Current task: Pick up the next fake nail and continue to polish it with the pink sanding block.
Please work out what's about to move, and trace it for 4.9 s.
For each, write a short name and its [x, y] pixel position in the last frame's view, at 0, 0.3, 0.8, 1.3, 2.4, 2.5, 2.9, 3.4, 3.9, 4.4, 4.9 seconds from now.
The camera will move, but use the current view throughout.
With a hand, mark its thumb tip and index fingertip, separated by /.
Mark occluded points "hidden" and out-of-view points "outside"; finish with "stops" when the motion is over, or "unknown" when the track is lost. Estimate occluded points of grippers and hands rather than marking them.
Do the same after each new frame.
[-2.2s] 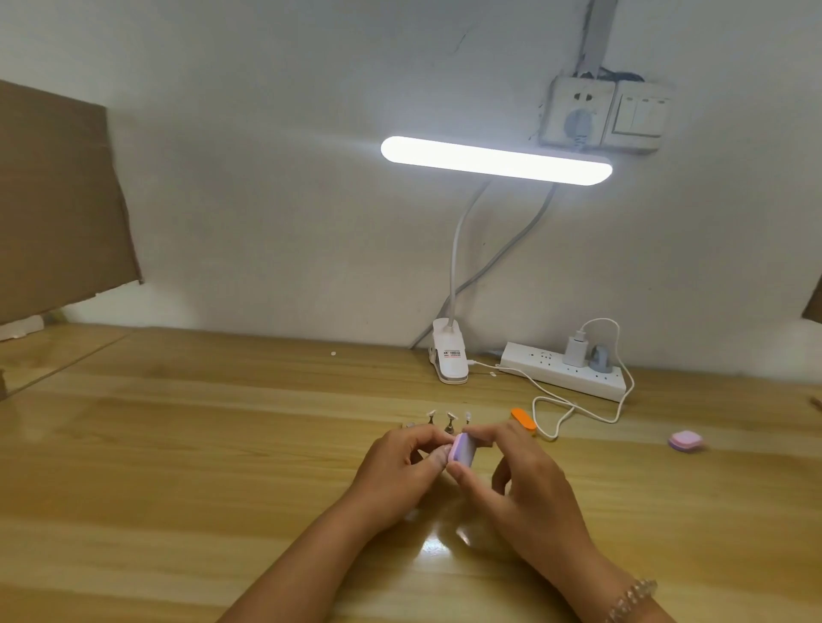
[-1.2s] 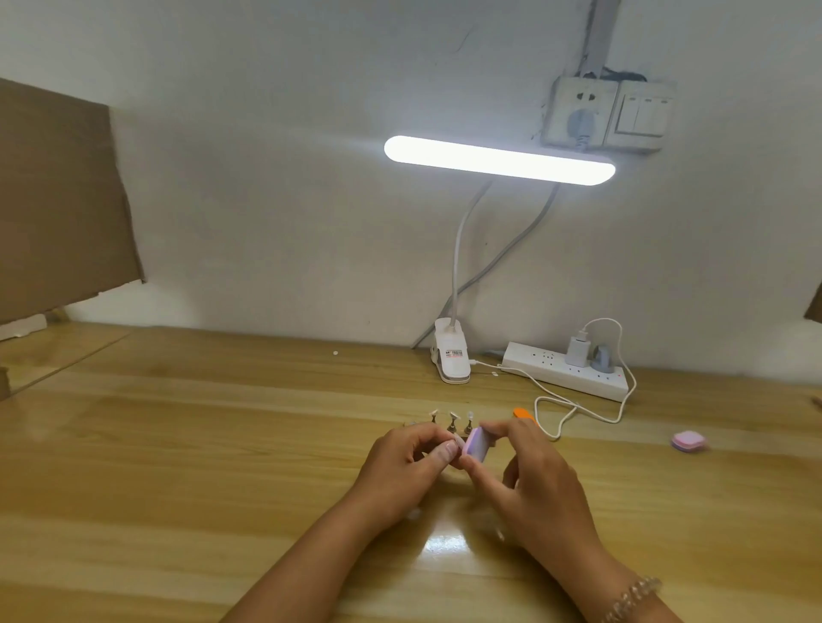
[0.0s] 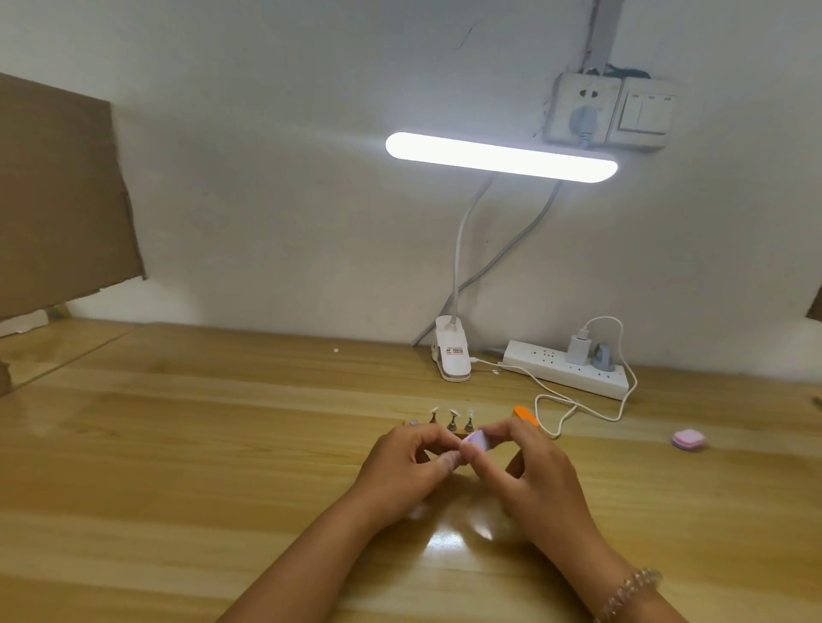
pink oblong sanding block: [475, 442] [477, 443] [478, 441] [471, 443] [478, 442] [461, 456] [482, 442] [483, 440] [480, 440] [476, 439] [474, 444]
left hand: [461, 452]/[473, 456] [464, 457]/[470, 458] [462, 456]/[469, 457] [452, 443]/[467, 446] [450, 442]/[464, 447] [447, 440]/[463, 447] [450, 442]/[466, 449] [450, 447]/[463, 445] [460, 454]/[464, 452] stops
right hand: [463, 450]/[477, 443] [462, 453]/[472, 438] [463, 449]/[470, 430] [456, 461]/[478, 439] [457, 464]/[477, 439] [446, 479]/[468, 449] [458, 464]/[482, 441] [462, 457]/[488, 435] stops

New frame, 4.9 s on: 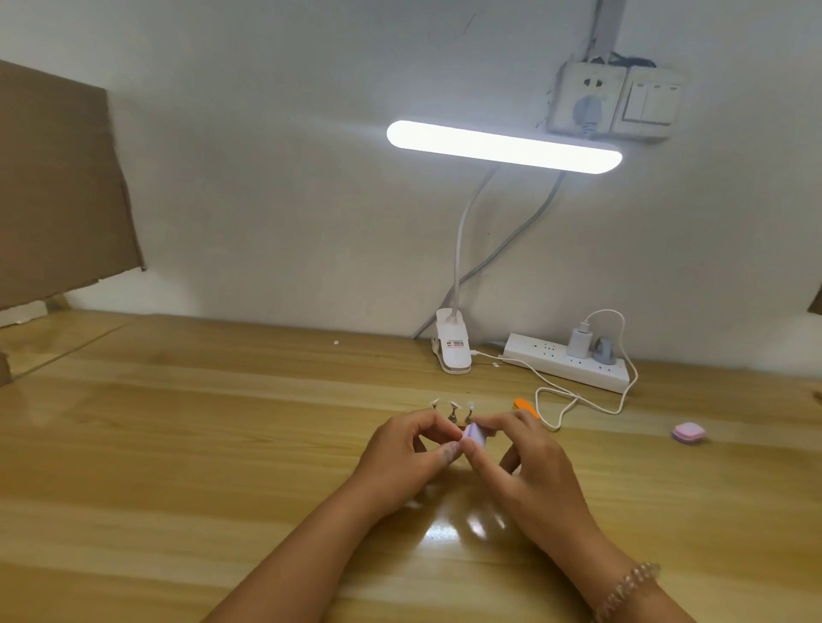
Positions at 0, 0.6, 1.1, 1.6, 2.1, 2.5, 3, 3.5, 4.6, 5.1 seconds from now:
right hand: [462, 446]/[467, 429] [462, 444]/[476, 429] [459, 447]/[472, 423] [455, 453]/[468, 427] [451, 457]/[465, 435] [462, 450]/[479, 430] [461, 447]/[484, 423] [466, 458]/[468, 422] [455, 464]/[475, 434] [459, 462]/[482, 443]

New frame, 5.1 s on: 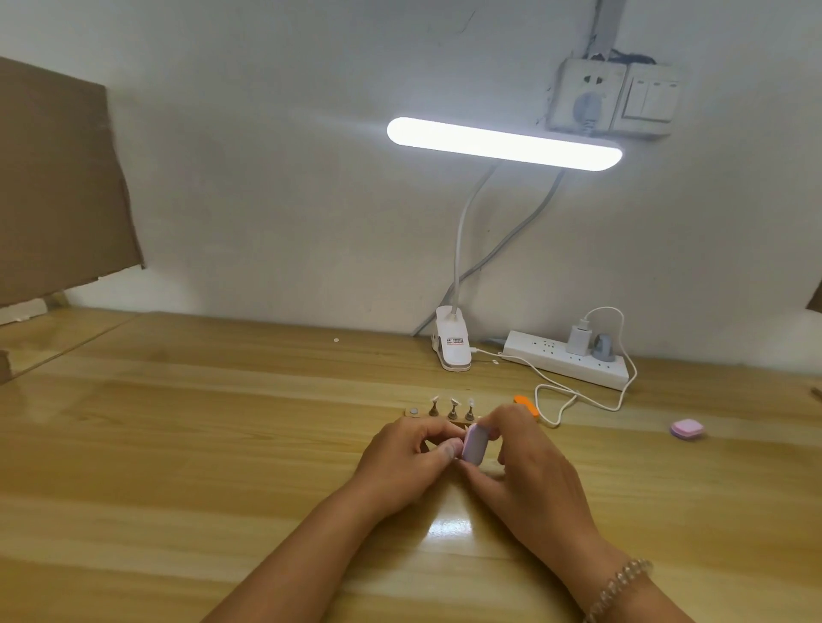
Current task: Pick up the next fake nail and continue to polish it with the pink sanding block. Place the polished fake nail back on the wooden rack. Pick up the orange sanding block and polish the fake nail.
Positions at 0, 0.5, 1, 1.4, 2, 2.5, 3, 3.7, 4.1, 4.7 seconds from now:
pink oblong sanding block: [474, 444] [467, 439] [468, 441] [468, 438] [495, 420] [485, 434] [531, 416] [541, 426] [547, 432] [547, 432]
orange sanding block: [527, 406] [527, 406] [527, 406] [527, 406] [527, 406] [527, 406] [527, 406] [526, 401] [534, 374] [535, 390]
fake nail on metal stand: hidden hidden hidden hidden [464, 434] [463, 435] [415, 391] [420, 401] hidden hidden
left hand: [459, 442]/[474, 441] [455, 440]/[469, 437] [458, 452]/[470, 447] [457, 441]/[463, 433] [464, 444]/[466, 442] [462, 442]/[465, 442] [417, 396]/[413, 392] [428, 405]/[420, 408] [444, 405]/[438, 389] [441, 405]/[439, 400]
right hand: [459, 458]/[482, 439] [455, 460]/[478, 436] [452, 457]/[470, 433] [454, 452]/[474, 432] [511, 418]/[487, 420] [472, 435]/[483, 459] [523, 413]/[522, 433] [529, 411]/[531, 392] [534, 379]/[531, 384] [523, 394]/[529, 381]

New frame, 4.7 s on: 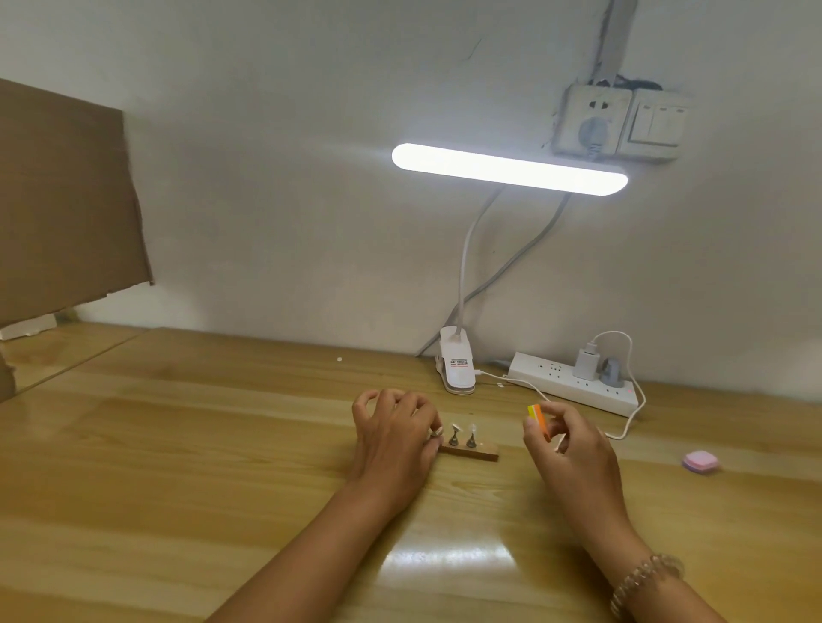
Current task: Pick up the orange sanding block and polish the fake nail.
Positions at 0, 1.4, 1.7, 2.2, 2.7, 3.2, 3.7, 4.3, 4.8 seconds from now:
orange sanding block: [538, 421] [489, 476] [482, 472] [474, 489] [476, 485] [475, 481] [473, 479] [485, 469] [482, 473]
fake nail on metal stand: [437, 433] [474, 482] [468, 473] hidden hidden hidden hidden [466, 472] [465, 474]
left hand: [442, 431]/[441, 425] [469, 482]/[480, 479] [464, 476]/[477, 472] [463, 473]/[477, 470] [462, 473]/[475, 470] [459, 469]/[478, 473] [460, 469]/[477, 472] stops
right hand: [527, 422]/[533, 409] [468, 498]/[472, 463] [481, 490]/[472, 452] [465, 504]/[488, 487] [465, 497]/[488, 486] [466, 496]/[485, 479] [464, 496]/[482, 476] [471, 494]/[490, 473] [472, 495]/[489, 471]

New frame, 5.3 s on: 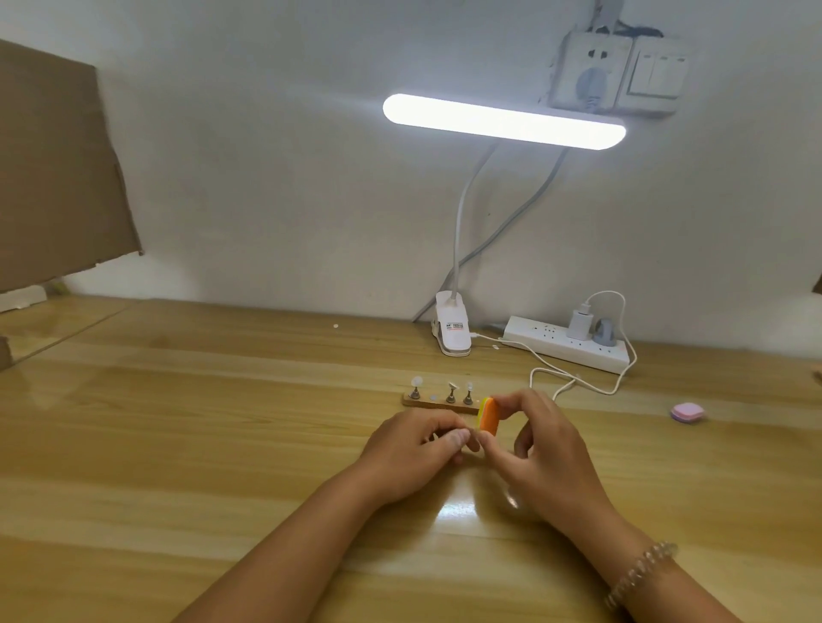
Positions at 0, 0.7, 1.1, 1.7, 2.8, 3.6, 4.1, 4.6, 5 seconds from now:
orange sanding block: [488, 416] [471, 430] [478, 426] [475, 423] [473, 419] [469, 426] [479, 415] [471, 423] [486, 415]
left hand: [467, 429]/[483, 442] [459, 425]/[475, 433] [459, 425]/[474, 431] [457, 423]/[473, 427] [453, 423]/[471, 429] [453, 422]/[470, 426] [457, 428]/[472, 428] [451, 424]/[469, 425] [463, 429]/[477, 429]
right hand: [478, 437]/[492, 414] [467, 452]/[478, 425] [470, 444]/[487, 428] [467, 441]/[477, 423] [465, 437]/[479, 422] [463, 446]/[477, 425] [466, 432]/[481, 418] [463, 437]/[480, 424] [474, 425]/[489, 421]

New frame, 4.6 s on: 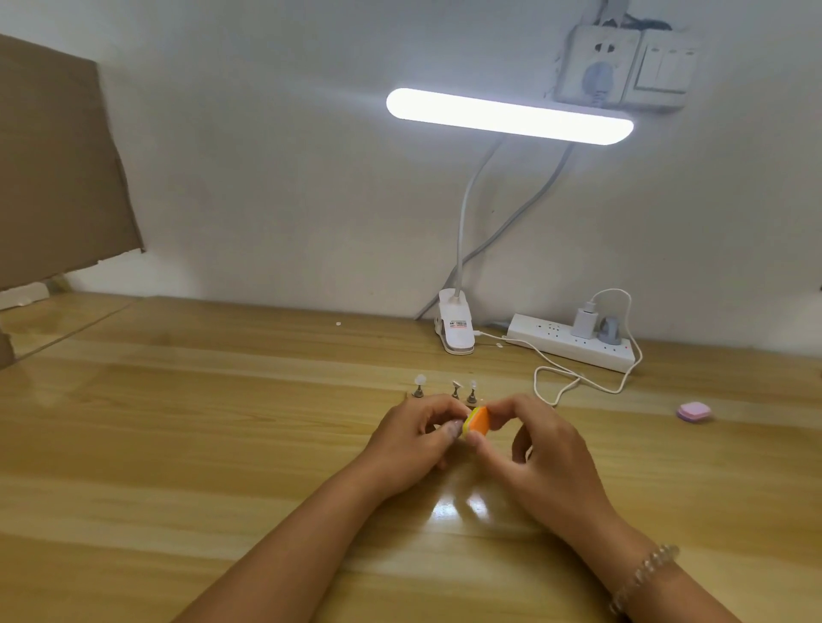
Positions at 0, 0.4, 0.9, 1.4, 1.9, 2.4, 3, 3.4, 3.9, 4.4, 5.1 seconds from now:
orange sanding block: [475, 423] [491, 414] [485, 417] [476, 422] [476, 422] [475, 425] [491, 408] [476, 423] [472, 423] [476, 421] [486, 412]
left hand: [455, 423]/[473, 424] [467, 428]/[482, 428] [466, 425]/[482, 426] [457, 420]/[472, 422] [459, 418]/[476, 421] [460, 417]/[478, 426] [464, 420]/[480, 428] [460, 420]/[477, 427] [458, 420]/[473, 425] [472, 427]/[481, 428] [463, 415]/[479, 422]
right hand: [467, 436]/[485, 424] [479, 424]/[494, 420] [472, 432]/[490, 419] [467, 441]/[486, 421] [465, 444]/[488, 420] [465, 446]/[486, 421] [477, 428]/[493, 412] [467, 439]/[485, 424] [464, 440]/[481, 425] [466, 432]/[483, 425] [474, 432]/[492, 415]

